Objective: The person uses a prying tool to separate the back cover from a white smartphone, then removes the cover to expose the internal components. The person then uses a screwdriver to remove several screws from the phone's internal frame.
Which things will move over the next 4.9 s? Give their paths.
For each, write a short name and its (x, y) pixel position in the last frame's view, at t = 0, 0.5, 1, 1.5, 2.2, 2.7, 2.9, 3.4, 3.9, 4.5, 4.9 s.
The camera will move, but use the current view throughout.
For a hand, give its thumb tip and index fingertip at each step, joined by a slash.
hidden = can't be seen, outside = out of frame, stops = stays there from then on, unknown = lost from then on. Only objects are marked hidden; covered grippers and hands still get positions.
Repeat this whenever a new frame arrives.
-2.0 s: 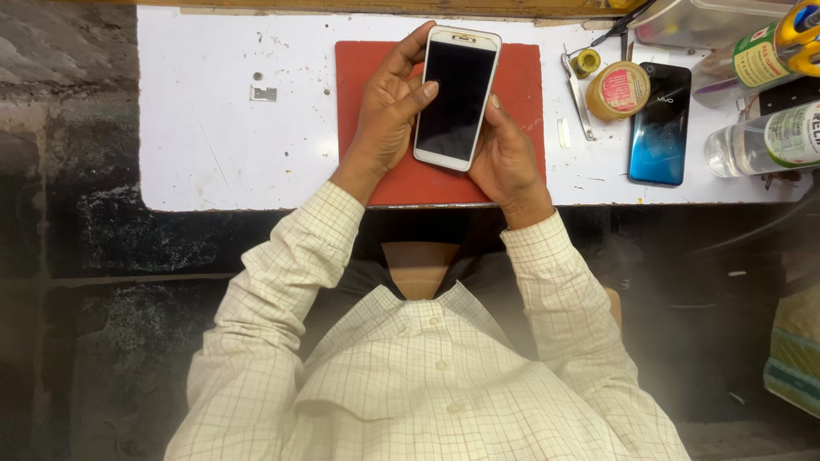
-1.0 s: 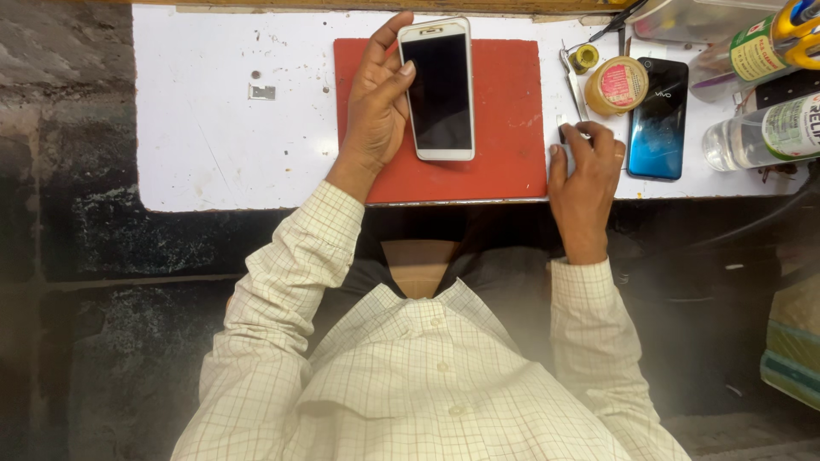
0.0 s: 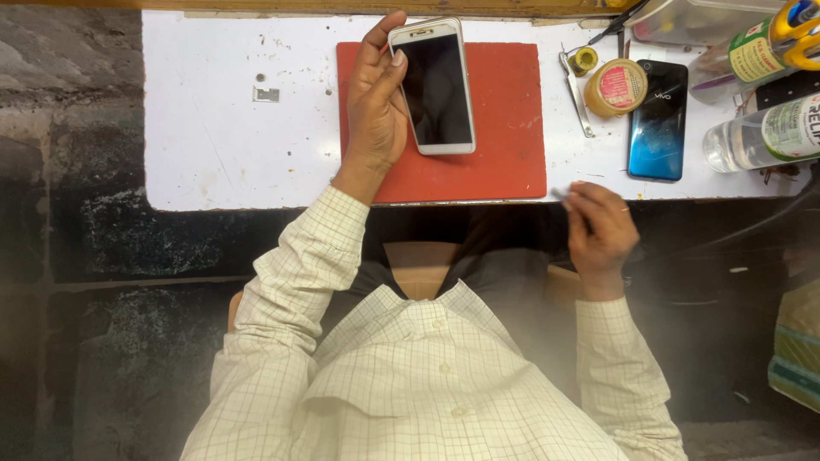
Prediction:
white smartphone: (434, 87) (442, 96) (437, 96) (435, 95) (422, 87) (407, 82) (404, 79) (407, 81) (413, 82) (440, 101) (445, 107)
small metal prying blade: (559, 195) (532, 108) (487, 69) (473, 68) (463, 120) (453, 127) (448, 122) (557, 107) hidden hidden hidden
left hand: (405, 56)/(399, 14) (413, 70)/(414, 34) (403, 69)/(405, 36) (400, 69)/(402, 37) (381, 61)/(385, 32) (449, 76)/(371, 17) (441, 75)/(373, 17) (431, 72)/(367, 12) (437, 73)/(367, 15) (483, 117)/(418, 33) (486, 122)/(428, 41)
right hand: (570, 196)/(573, 193) (546, 114)/(551, 103) (492, 82)/(493, 66) (476, 81)/(480, 65) (465, 121)/(468, 109) (454, 129)/(454, 117) (451, 127)/(451, 118) (557, 114)/(566, 108) (493, 124)/(491, 110) (475, 95)/(466, 78) (482, 105)/(468, 94)

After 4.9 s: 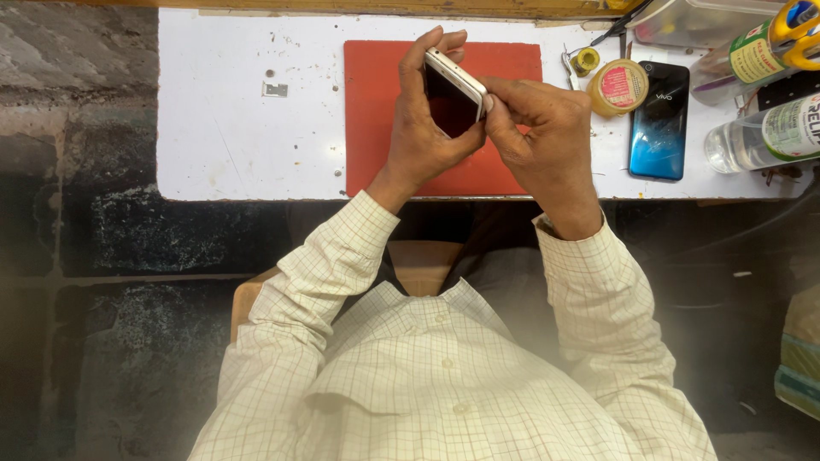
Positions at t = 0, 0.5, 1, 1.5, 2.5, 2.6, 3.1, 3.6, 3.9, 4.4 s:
white smartphone: (454, 97) (461, 106) (468, 115) (475, 121) (485, 95) (487, 97) (460, 88) (434, 72) (428, 75) (426, 74)
left hand: (493, 115)/(439, 32) (498, 127)/(452, 45) (502, 137)/(460, 53) (508, 135)/(461, 55) (509, 124)/(468, 49) (504, 126)/(481, 57) (472, 133)/(507, 91) (441, 96)/(380, 2) (433, 83)/outside (438, 90)/(383, 1)
right hand: (491, 95)/(477, 84) (501, 105)/(492, 100) (485, 92)/(477, 90) (473, 68)/(498, 87) (515, 29)/(501, 56) (535, 42)/(507, 68) (505, 106)/(473, 102) (466, 117)/(456, 82) (451, 124)/(447, 84) (450, 132)/(450, 91)

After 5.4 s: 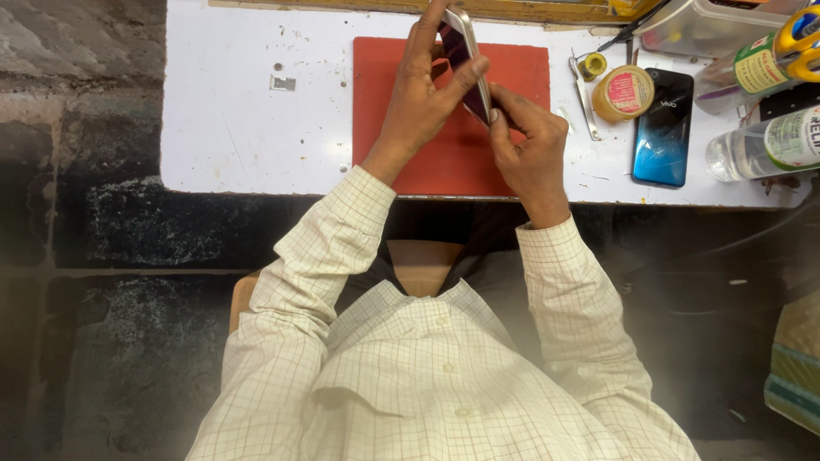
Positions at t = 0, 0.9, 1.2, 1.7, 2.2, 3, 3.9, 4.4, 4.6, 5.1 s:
white smartphone: (466, 64) (464, 62) (465, 63) (468, 70) (473, 82) (486, 106) (503, 111) (494, 114) (494, 114) (471, 109)
left hand: (485, 68)/outside (449, 79)/(437, 2) (452, 87)/(446, 8) (473, 100)/(468, 19) (507, 98)/(479, 34) (515, 121)/(477, 37) (522, 135)/(486, 39) (500, 159)/(461, 37) (492, 165)/(450, 48) (483, 141)/(436, 30)
right hand: (497, 109)/(492, 82) (497, 90)/(495, 75) (496, 87)/(493, 79) (493, 69)/(490, 56) (501, 66)/(495, 73) (498, 66)/(507, 75) (498, 57)/(513, 81) (542, 101)/(520, 109) (549, 119)/(523, 116) (519, 150)/(498, 136)

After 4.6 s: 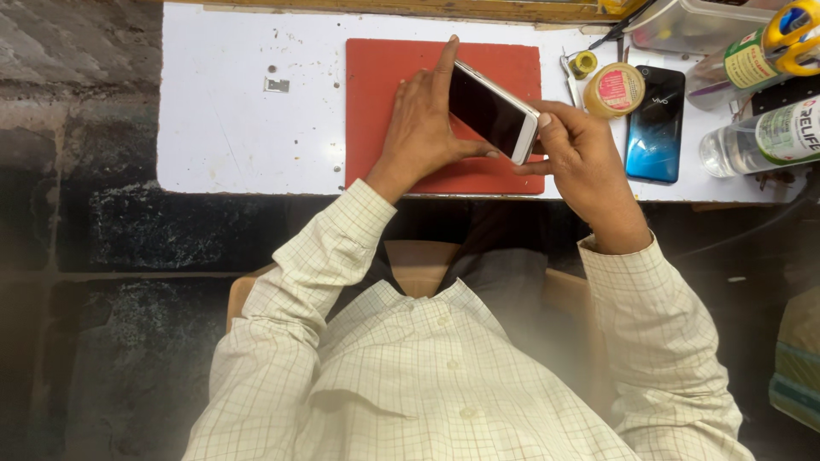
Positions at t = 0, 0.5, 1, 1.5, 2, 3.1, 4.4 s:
white smartphone: (492, 110) (469, 106) (471, 103) (468, 102) (468, 95) (462, 82) (438, 76)
rose-gold phone back cover: hidden hidden hidden hidden hidden (480, 78) (443, 74)
left hand: (492, 162)/(447, 47) (482, 137)/(433, 29) (480, 136)/(439, 33) (460, 120)/(443, 38) (486, 107)/(436, 40) (481, 105)/(435, 48) (455, 103)/(420, 54)
right hand: (545, 114)/(520, 111) (518, 145)/(497, 133) (512, 147)/(498, 127) (513, 128)/(500, 123) (502, 132)/(499, 120) (495, 125)/(492, 105) (476, 120)/(467, 85)

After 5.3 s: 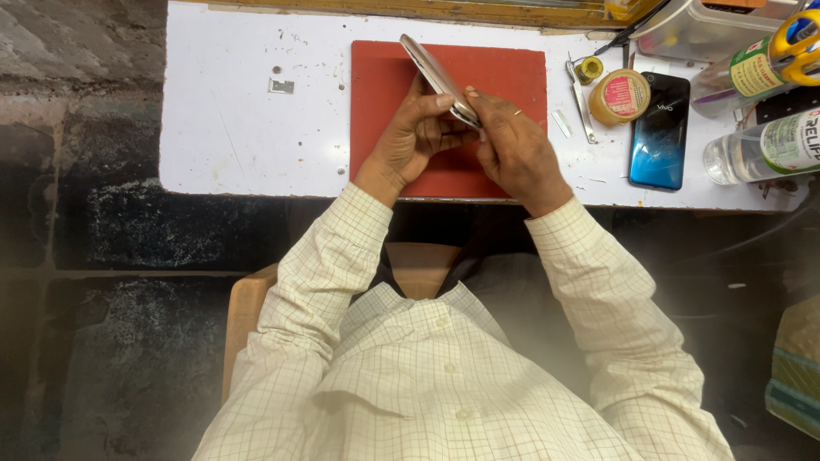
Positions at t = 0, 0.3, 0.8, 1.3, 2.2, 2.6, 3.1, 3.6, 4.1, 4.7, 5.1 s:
white smartphone: (441, 85) (450, 90) (455, 97) (440, 83) (450, 91) (451, 90) (440, 99) (436, 98) (440, 95) (440, 80) (439, 86)
rose-gold phone back cover: (445, 79) (453, 82) (458, 88) (449, 78) (462, 80) (468, 71) (484, 81) (475, 89) (490, 83) (503, 74) (493, 76)
left hand: (446, 101)/(439, 62) (443, 92)/(465, 90) (437, 91)/(471, 100) (458, 124)/(426, 51) (468, 144)/(437, 51) (464, 140)/(437, 52) (443, 131)/(450, 90) (442, 127)/(446, 83) (450, 122)/(446, 75) (452, 114)/(446, 64) (451, 119)/(442, 66)
right hand: (485, 128)/(471, 88) (503, 130)/(482, 87) (506, 129)/(487, 87) (489, 131)/(481, 100) (478, 137)/(478, 89) (493, 126)/(485, 92) (514, 113)/(497, 93) (497, 134)/(499, 97) (534, 107)/(505, 96) (563, 95)/(517, 91) (542, 108)/(514, 88)

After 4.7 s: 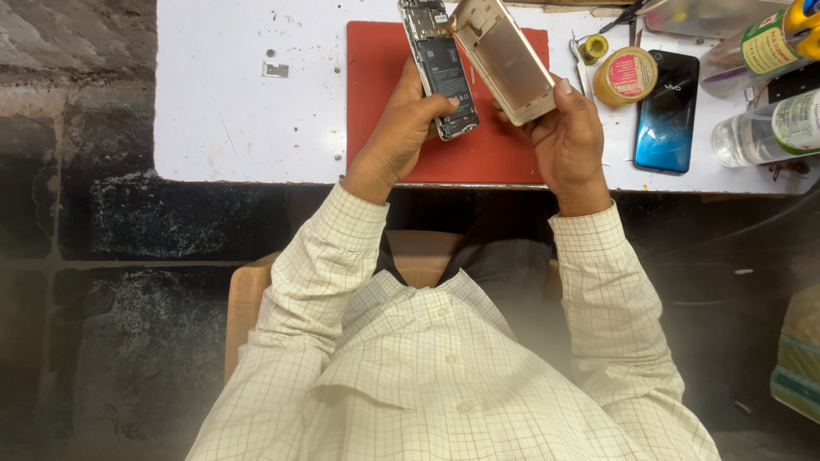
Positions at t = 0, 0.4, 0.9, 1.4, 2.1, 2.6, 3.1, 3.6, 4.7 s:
white smartphone: (438, 67) (437, 72) (435, 74) (436, 70) (448, 73) (446, 77) (435, 69) (441, 69) (445, 48)
rose-gold phone back cover: (504, 59) (493, 61) (482, 59) (490, 65) (487, 69) (485, 73) (476, 60) (486, 60) (497, 62)
left hand: (450, 102)/(444, 48) (449, 107)/(441, 51) (446, 109)/(441, 58) (450, 109)/(442, 53) (438, 73)/(449, 48) (421, 72)/(453, 69) (410, 58)/(440, 49) (441, 51)/(441, 5) (440, 69)/(437, 27)
right hand: (567, 80)/(519, 77) (545, 95)/(516, 74) (517, 111)/(513, 75) (529, 115)/(507, 78) (526, 115)/(499, 82) (517, 124)/(502, 85) (503, 118)/(510, 68) (497, 124)/(521, 37) (494, 131)/(512, 41)

